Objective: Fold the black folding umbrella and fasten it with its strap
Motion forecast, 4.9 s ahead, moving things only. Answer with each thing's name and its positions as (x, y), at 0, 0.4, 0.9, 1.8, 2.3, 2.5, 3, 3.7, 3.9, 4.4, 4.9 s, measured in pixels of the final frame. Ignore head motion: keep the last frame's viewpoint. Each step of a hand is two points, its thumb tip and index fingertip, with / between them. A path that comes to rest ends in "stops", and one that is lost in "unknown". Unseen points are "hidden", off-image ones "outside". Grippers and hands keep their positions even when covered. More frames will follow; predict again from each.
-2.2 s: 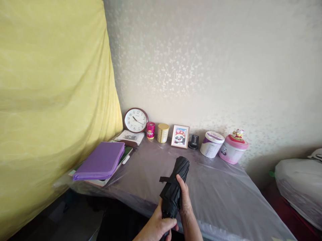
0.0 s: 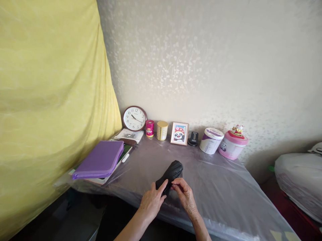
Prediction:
left hand: (162, 195)/(167, 180) (162, 195)/(166, 183) (163, 195)/(163, 180) (152, 203)/(158, 181) (151, 208)/(158, 181) (150, 208)/(159, 183) (150, 206)/(159, 183) (150, 204)/(158, 183) (151, 205)/(158, 182) (150, 204)/(158, 184) (151, 204)/(162, 186)
right hand: (174, 185)/(172, 184) (170, 178)/(168, 178) (166, 178)/(163, 176) (176, 176)/(175, 175) (167, 179)/(161, 172) (167, 179)/(161, 171) (167, 179)/(162, 171) (173, 179)/(170, 181) (186, 184)/(185, 183) (189, 186)/(187, 185) (189, 187)/(186, 186)

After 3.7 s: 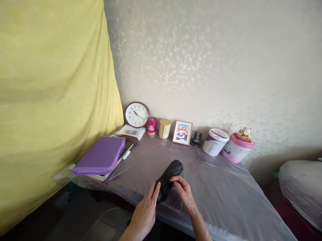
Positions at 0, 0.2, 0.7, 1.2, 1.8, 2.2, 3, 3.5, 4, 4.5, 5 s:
black folding umbrella: (167, 181) (168, 181) (168, 181) (168, 181) (162, 179) (161, 176) (183, 181) (178, 176) (174, 172) (175, 176) (178, 182)
left hand: (150, 205)/(159, 183) (151, 205)/(159, 182) (150, 204)/(158, 185) (151, 205)/(163, 186) (146, 193)/(150, 177) (134, 197)/(148, 174) (164, 192)/(164, 182) unknown
right hand: (175, 181)/(172, 182) (188, 187)/(186, 185) (191, 189)/(189, 187) (190, 190)/(188, 188) stops

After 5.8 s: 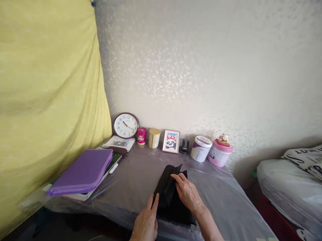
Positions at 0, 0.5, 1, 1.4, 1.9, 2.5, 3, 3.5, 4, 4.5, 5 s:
left hand: (148, 222)/(158, 195) (149, 224)/(161, 200) (153, 220)/(158, 201) (157, 220)/(165, 196) (155, 214)/(165, 196) (154, 216)/(165, 197) (155, 228)/(166, 196) (153, 230)/(165, 197) (157, 227)/(160, 200) (156, 217)/(157, 201) (162, 223)/(165, 198)
right hand: (179, 182)/(171, 176) (165, 174)/(162, 174) (162, 176)/(160, 174) (163, 176)/(161, 178) (160, 182)/(158, 185) (172, 167)/(171, 166) (192, 191)/(193, 190) (182, 185)/(181, 184) (163, 178)/(163, 175) (161, 180)/(160, 178) (159, 184)/(154, 185)

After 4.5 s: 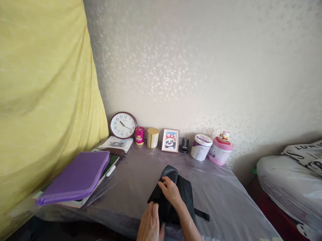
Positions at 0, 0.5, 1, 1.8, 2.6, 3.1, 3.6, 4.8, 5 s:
left hand: (156, 221)/(157, 204) (164, 227)/(166, 200) (158, 222)/(165, 198) (157, 226)/(162, 196) (159, 223)/(161, 196) (157, 225)/(161, 197) (159, 225)/(161, 205) (162, 216)/(164, 195) (162, 218)/(165, 195)
right hand: (161, 182)/(160, 180) (159, 187)/(154, 187) (163, 186)/(158, 185) (176, 167)/(174, 165) (190, 191)/(187, 193) (172, 176)/(171, 174) (164, 177)/(166, 172) (161, 185)/(156, 185) (163, 187)/(158, 185)

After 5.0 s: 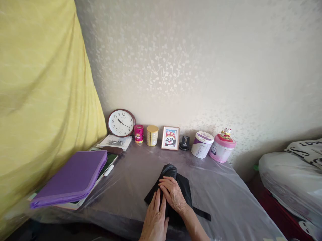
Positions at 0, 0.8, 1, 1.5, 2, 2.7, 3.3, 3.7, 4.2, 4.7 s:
left hand: (162, 219)/(165, 195) (163, 220)/(164, 194) (161, 220)/(163, 194) (162, 217)/(163, 193) (156, 226)/(161, 192) (155, 229)/(161, 193) (157, 227)/(159, 199) (155, 219)/(154, 202) (166, 214)/(168, 198) (158, 218)/(163, 195)
right hand: (162, 187)/(157, 185) (170, 165)/(166, 163) (167, 173)/(163, 171) (193, 183)/(191, 181) (191, 189)/(189, 190) (171, 175)/(171, 172) (162, 176)/(163, 170) (160, 179)/(157, 178) (159, 181)/(155, 181) (163, 186)/(158, 184)

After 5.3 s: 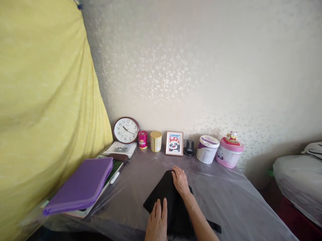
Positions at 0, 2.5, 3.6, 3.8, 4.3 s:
black folding umbrella: (168, 197) (174, 201) (175, 205) stops
left hand: (157, 232)/(164, 200) (161, 232)/(160, 199) (167, 236)/(165, 202) (166, 234)/(165, 204) (165, 229)/(166, 213)
right hand: (173, 172)/(171, 169) (188, 207)/(183, 201) (166, 183)/(166, 179) (162, 186)/(163, 181) (162, 185)/(160, 188)

